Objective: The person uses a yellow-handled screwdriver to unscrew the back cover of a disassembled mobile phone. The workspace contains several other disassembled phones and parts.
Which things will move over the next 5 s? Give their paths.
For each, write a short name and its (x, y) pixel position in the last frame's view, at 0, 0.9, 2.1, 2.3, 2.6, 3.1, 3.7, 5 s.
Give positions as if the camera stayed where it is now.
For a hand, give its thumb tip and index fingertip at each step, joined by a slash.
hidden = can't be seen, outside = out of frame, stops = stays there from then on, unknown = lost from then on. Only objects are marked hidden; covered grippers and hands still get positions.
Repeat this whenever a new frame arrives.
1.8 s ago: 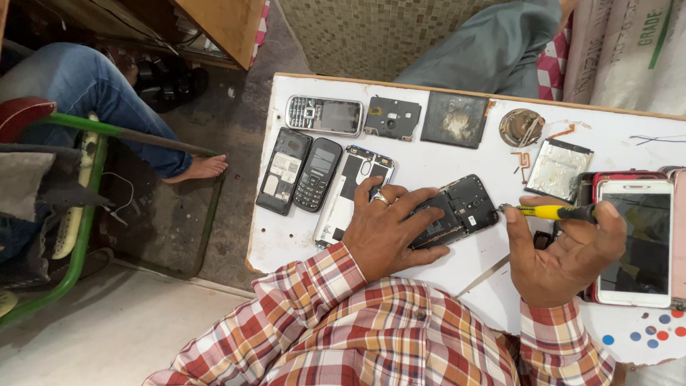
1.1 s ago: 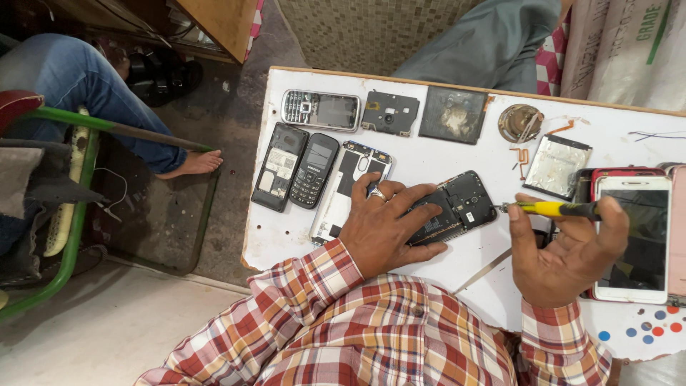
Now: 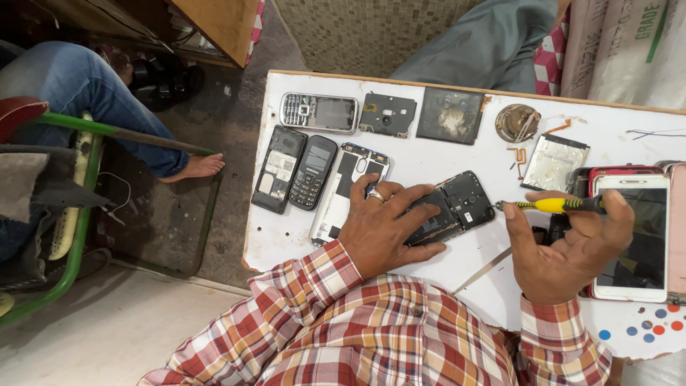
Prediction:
yellow-handled screwdriver: (551, 205) (551, 203) (551, 212) (569, 207) (571, 206) (546, 207) (530, 212) (553, 203)
left hand: (441, 254)/(431, 214) (440, 253)/(431, 214) (441, 254)/(432, 214) (440, 254)/(431, 214) (441, 254)/(432, 214) (469, 248)/(460, 233) (479, 262)/(470, 231) unknown
right hand: (515, 206)/(607, 194) (515, 208)/(606, 194) (521, 210)/(615, 199) (530, 208)/(629, 202) (530, 210)/(635, 198) (515, 214)/(597, 184) (506, 226)/(579, 186) (525, 210)/(609, 198)

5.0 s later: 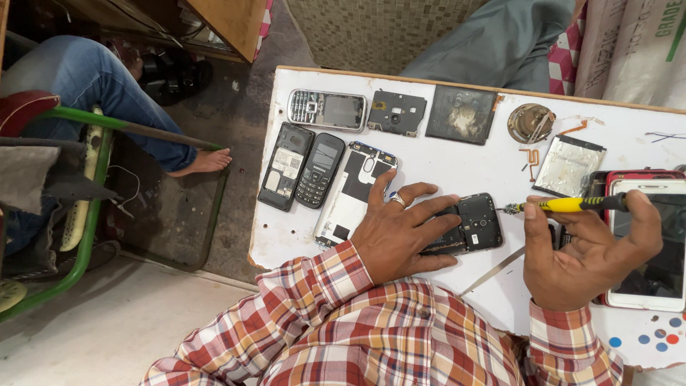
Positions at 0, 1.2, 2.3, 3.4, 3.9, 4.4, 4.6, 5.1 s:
yellow-handled screwdriver: (565, 205) (546, 202) (552, 203) stops
right hand: (536, 212)/(624, 201) (517, 210)/(597, 194) (515, 210)/(606, 191) (515, 208)/(605, 193) (513, 212)/(603, 192) (518, 212)/(609, 188) (514, 211)/(605, 190) (513, 213)/(603, 194)

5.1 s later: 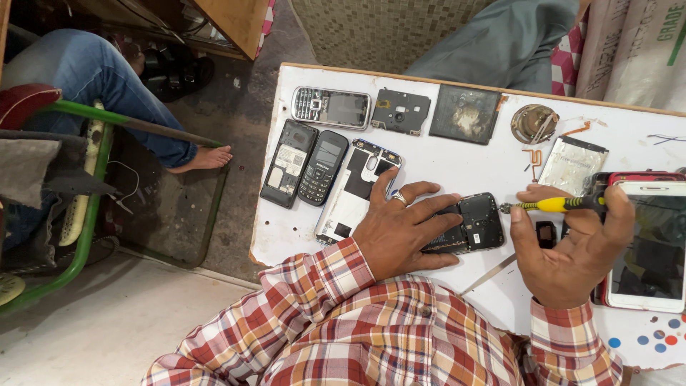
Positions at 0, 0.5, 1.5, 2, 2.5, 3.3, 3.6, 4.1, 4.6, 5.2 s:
yellow-handled screwdriver: (552, 205) (552, 203) (556, 206) (562, 201) (562, 204) (563, 203) (562, 203) (554, 207) (558, 205) (574, 207)
left hand: (452, 265)/(453, 222) (453, 266)/(454, 222) (452, 265)/(453, 221) (451, 264)/(454, 221) (451, 263)/(452, 220) (452, 264)/(452, 221) (452, 263)/(453, 221) (453, 264)/(453, 221) (452, 264)/(452, 221) (469, 261)/(464, 226)
right hand: (515, 211)/(606, 192) (518, 212)/(609, 189) (518, 209)/(601, 199) (525, 210)/(613, 193) (525, 207)/(620, 198) (524, 207)/(615, 197) (523, 207)/(616, 197) (518, 211)/(604, 199) (523, 209)/(606, 200) (531, 220)/(632, 189)

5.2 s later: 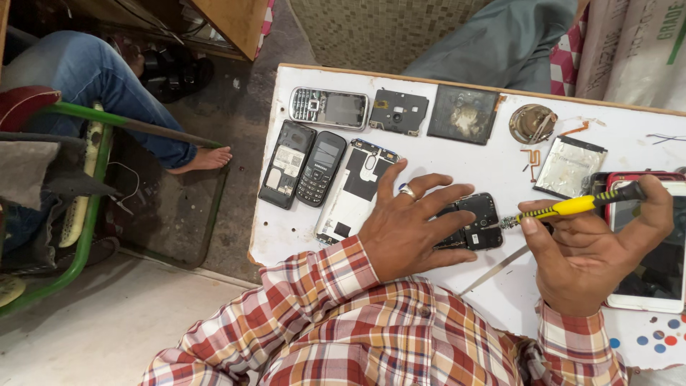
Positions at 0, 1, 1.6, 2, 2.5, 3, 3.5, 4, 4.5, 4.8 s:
yellow-handled screwdriver: (572, 206) (553, 214) (574, 202) (563, 203) (557, 204) (572, 200) (574, 200) (579, 203) (570, 205) (567, 205)
black smartphone with exposed back: (452, 225) (454, 224) (452, 224) (453, 224) (454, 225) (455, 223) (454, 224) (449, 239) stops
left hand: (467, 260)/(463, 224) (487, 253)/(474, 236) (479, 244)/(477, 230) (481, 246)/(479, 235) (476, 243)/(483, 237) (481, 246)/(490, 238) (483, 246)/(480, 225) (466, 282)/(484, 215) (459, 277)/(475, 211) (460, 278)/(474, 210)
right hand: (530, 219)/(631, 187) (522, 227)/(611, 190) (540, 217)/(634, 183) (529, 215)/(619, 182) (526, 220)/(610, 179) (545, 221)/(621, 169) (545, 219)/(629, 183) (548, 213)/(639, 199) (540, 212)/(627, 195) (538, 211)/(626, 197)

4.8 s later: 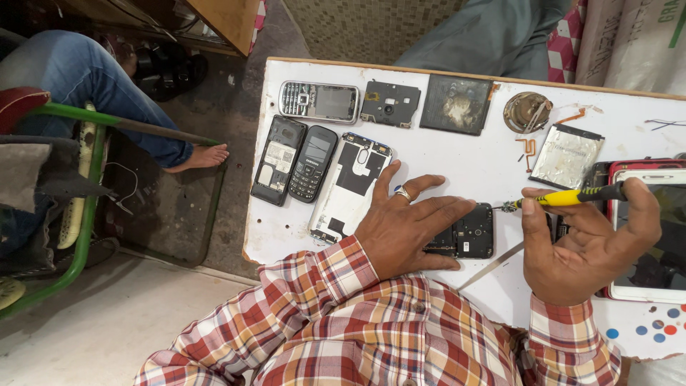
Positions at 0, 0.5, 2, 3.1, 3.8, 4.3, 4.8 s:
yellow-handled screwdriver: (563, 198) (560, 200) (549, 203) (550, 202) (547, 202) (550, 201) (553, 202)
right hand: (534, 205)/(623, 189) (532, 206)/(616, 190) (512, 209)/(601, 190) stops

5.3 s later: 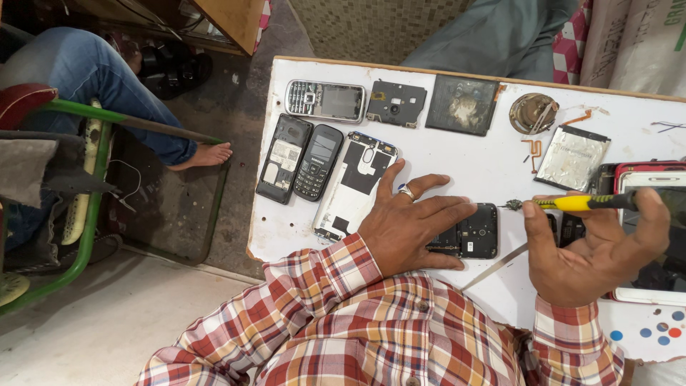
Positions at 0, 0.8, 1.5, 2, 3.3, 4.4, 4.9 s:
yellow-handled screwdriver: (571, 203) (560, 201) (564, 202) (555, 204) (557, 202) (564, 201) (555, 203)
right hand: (537, 208)/(632, 199) (526, 211)/(617, 195) (528, 208)/(621, 196) (522, 213)/(610, 195) (521, 215)/(612, 192) (531, 209)/(621, 195) (525, 213)/(611, 196)

